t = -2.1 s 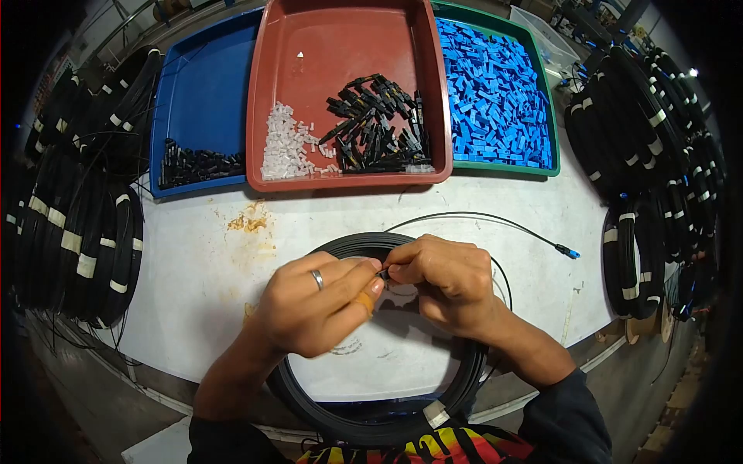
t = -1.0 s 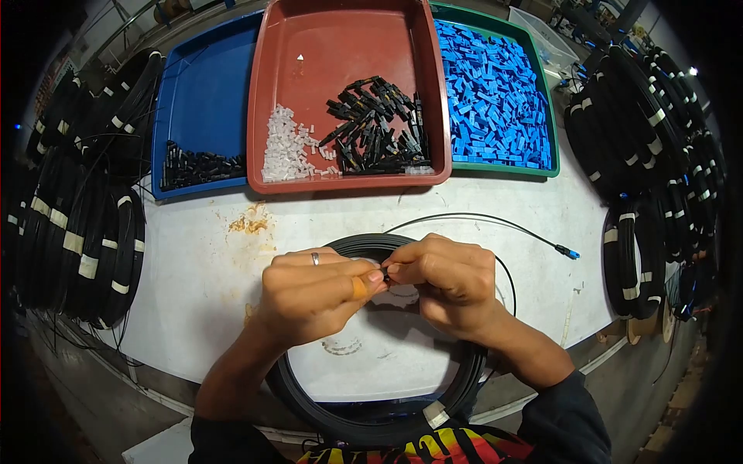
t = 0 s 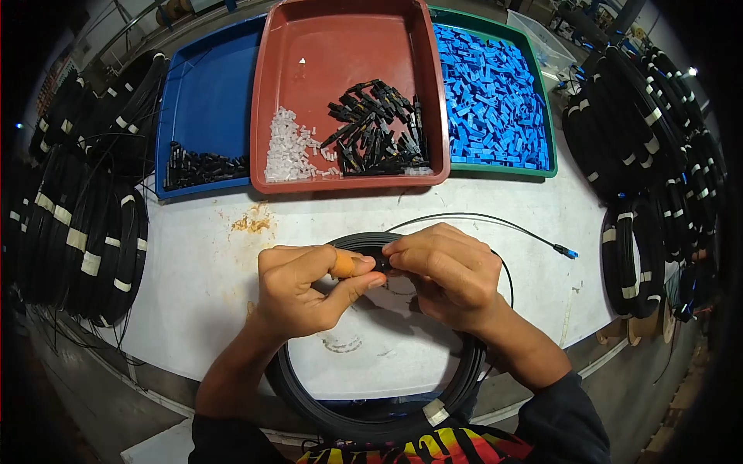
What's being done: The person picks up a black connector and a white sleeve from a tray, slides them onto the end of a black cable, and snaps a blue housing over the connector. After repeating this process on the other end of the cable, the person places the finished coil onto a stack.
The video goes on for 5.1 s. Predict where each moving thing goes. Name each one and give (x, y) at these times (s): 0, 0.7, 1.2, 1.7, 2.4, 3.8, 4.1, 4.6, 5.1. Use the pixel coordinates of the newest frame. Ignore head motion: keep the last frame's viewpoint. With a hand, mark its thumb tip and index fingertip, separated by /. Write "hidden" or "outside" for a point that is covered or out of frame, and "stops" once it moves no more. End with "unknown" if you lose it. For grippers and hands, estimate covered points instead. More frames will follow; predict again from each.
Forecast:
black cable coil with blue connectors: (376, 339) (366, 341) (369, 337) (347, 353) (437, 389) (419, 363) (427, 364) (432, 355) (438, 358)
left hand: (376, 279)/(358, 270) (364, 298)/(339, 211) (306, 423)/(299, 416) outside/(242, 408) (390, 450)/outside (397, 437)/(416, 458) (406, 452)/(413, 458) outside/(434, 443) (383, 312)/(378, 256)
right hand: (401, 266)/(397, 256) (405, 257)/(401, 246) (401, 279)/(401, 212) (420, 260)/(414, 213) (490, 285)/(507, 246) (525, 262)/(513, 244) (483, 242)/(480, 230) (463, 246)/(451, 231) (480, 265)/(468, 234)

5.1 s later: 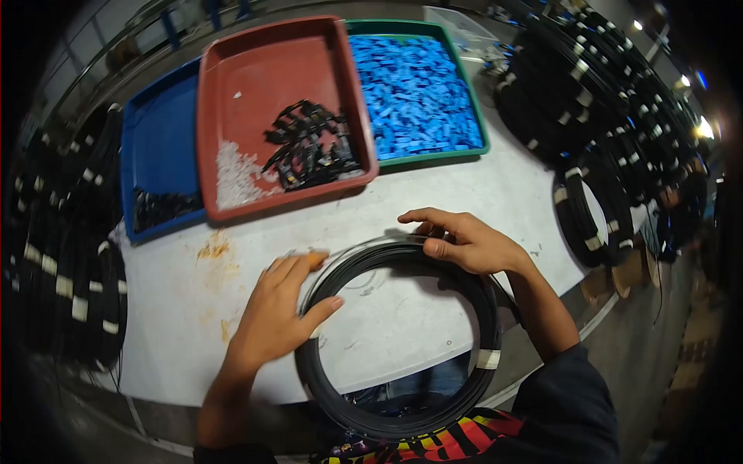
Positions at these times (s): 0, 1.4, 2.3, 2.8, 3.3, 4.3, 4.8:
black cable coil with blue connectors: (398, 340) (634, 254) (616, 205) (617, 203) (615, 200) (610, 202) (616, 204)
left hand: (336, 305)/(322, 256) (576, 218)/(579, 161) (587, 168)/(585, 142) (596, 183)/(580, 152) (596, 181)/(579, 153) (588, 153)/(584, 148) (268, 210)/(278, 179)
right hand: (419, 246)/(404, 221) (646, 294)/(664, 262) (635, 234)/(642, 219) (635, 235)/(644, 226) (634, 237)/(643, 223) (643, 241)/(639, 232) (548, 241)/(551, 225)

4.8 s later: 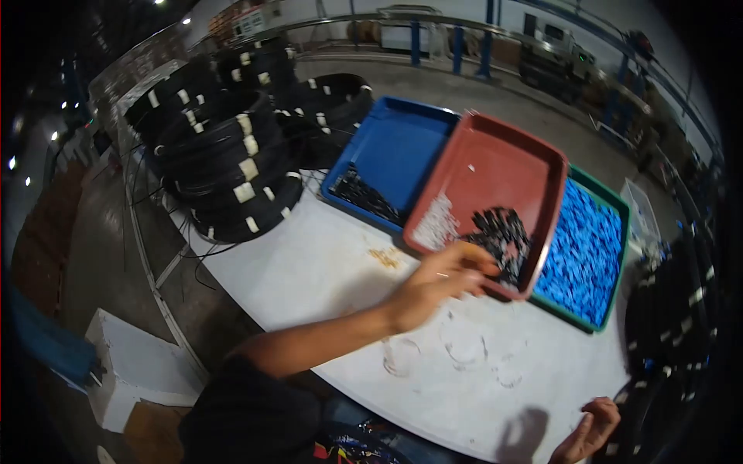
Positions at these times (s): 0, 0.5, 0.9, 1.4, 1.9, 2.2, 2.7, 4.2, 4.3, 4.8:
black cable coil with bare ends: (203, 128) (203, 128) (209, 129) (214, 183) (370, 355) (413, 373) (416, 375) (424, 375) (423, 378) (417, 365)
left hand: (475, 279)/(487, 264) (136, 188)/(139, 181) (166, 127)/(167, 127) (130, 202)/(139, 172) (309, 383)/(298, 342) (344, 380)/(348, 354) (361, 320)/(357, 290) (390, 328)/(434, 307) (396, 327)/(443, 316) (450, 317)/(461, 318)
right hand: (589, 415)/(599, 406) (308, 164)/(334, 147) (241, 107)/(290, 89) (294, 160)/(297, 112) (444, 345)/(454, 279) (478, 370)/(501, 319) (479, 345)/(499, 310) (560, 207)/(560, 211) (535, 194)/(535, 195) (464, 221)/(470, 219)

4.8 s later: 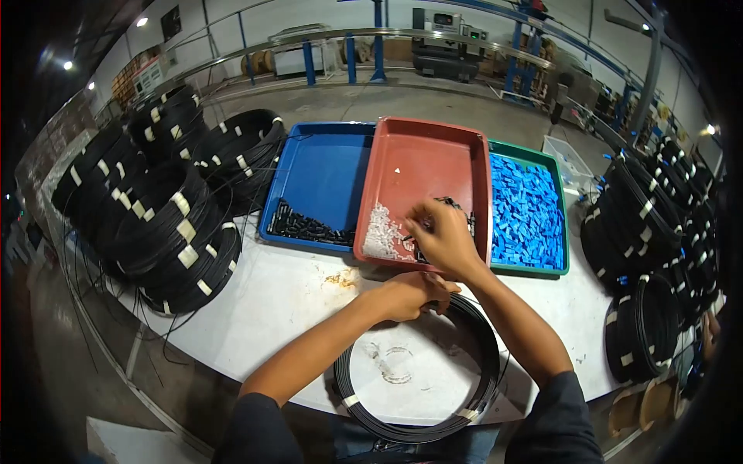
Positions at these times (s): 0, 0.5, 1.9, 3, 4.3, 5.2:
black cable coil with bare ends: (416, 365) (410, 358) (398, 344) (415, 361) (428, 350) (426, 350)
small black connector boot: hidden hidden (289, 214) (411, 246) (447, 285) (452, 289)
left hand: (425, 312)/(435, 309) (387, 350)/(386, 316) (292, 214)/(297, 206) (413, 254)/(409, 244) (440, 292)/(442, 280) (442, 294)/(442, 286)
right hand: (409, 222)/(414, 218) (429, 281)/(428, 274) (424, 293)/(424, 286) (463, 278)/(465, 277) (468, 292)/(469, 291) (463, 295)/(466, 289)

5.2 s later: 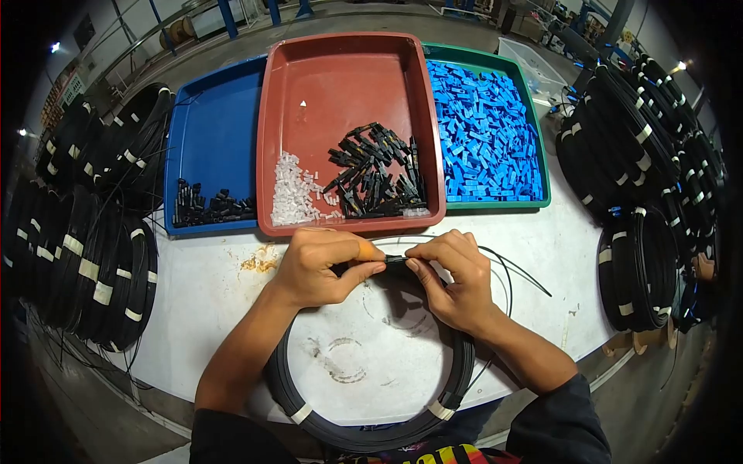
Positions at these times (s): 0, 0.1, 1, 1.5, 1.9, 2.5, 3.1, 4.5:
black cable coil with bare ends: (370, 353) (370, 352) (370, 353) (373, 353) (370, 350) (366, 338) stops
left hand: (380, 268)/(377, 259) (378, 269)/(375, 262) (378, 280)/(372, 277) (376, 274)/(372, 268) (345, 208)/(335, 200) (358, 137)/(366, 110) (410, 196)/(424, 176) (396, 181)/(407, 169)
right hand: (410, 264)/(413, 257) (410, 264)/(412, 257) (402, 285)/(395, 268) stops

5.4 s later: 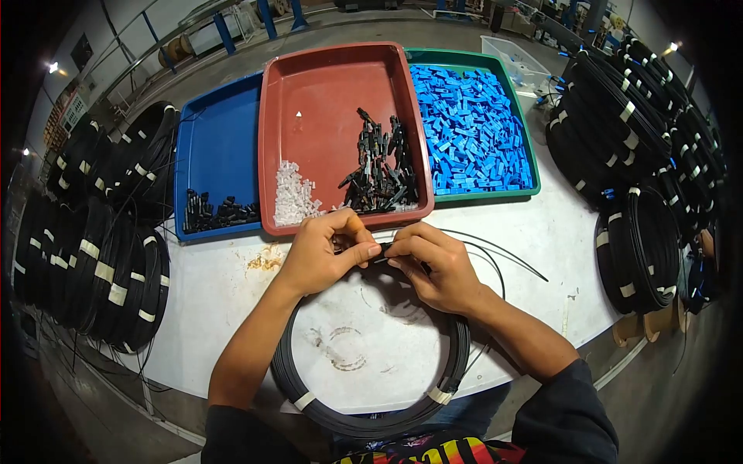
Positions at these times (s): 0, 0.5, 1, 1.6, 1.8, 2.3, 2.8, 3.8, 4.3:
small black connector boot: hidden hidden hidden hidden hidden hidden hidden (408, 249) (394, 256)
left hand: (375, 248)/(363, 246) (378, 255)/(388, 233) (374, 254)/(377, 225) (375, 258)/(374, 239) (375, 259)/(377, 242) (381, 264)/(378, 247) (379, 264)/(377, 249) (375, 266)/(373, 249) (384, 267)/(380, 250)
right hand: (394, 262)/(392, 254) (394, 262)/(392, 251) (403, 256)/(397, 246) (408, 253)/(404, 245) (404, 256)/(401, 247) (396, 261)/(401, 251) (395, 261)/(400, 252) (412, 259)/(411, 243) (401, 262)/(402, 252)

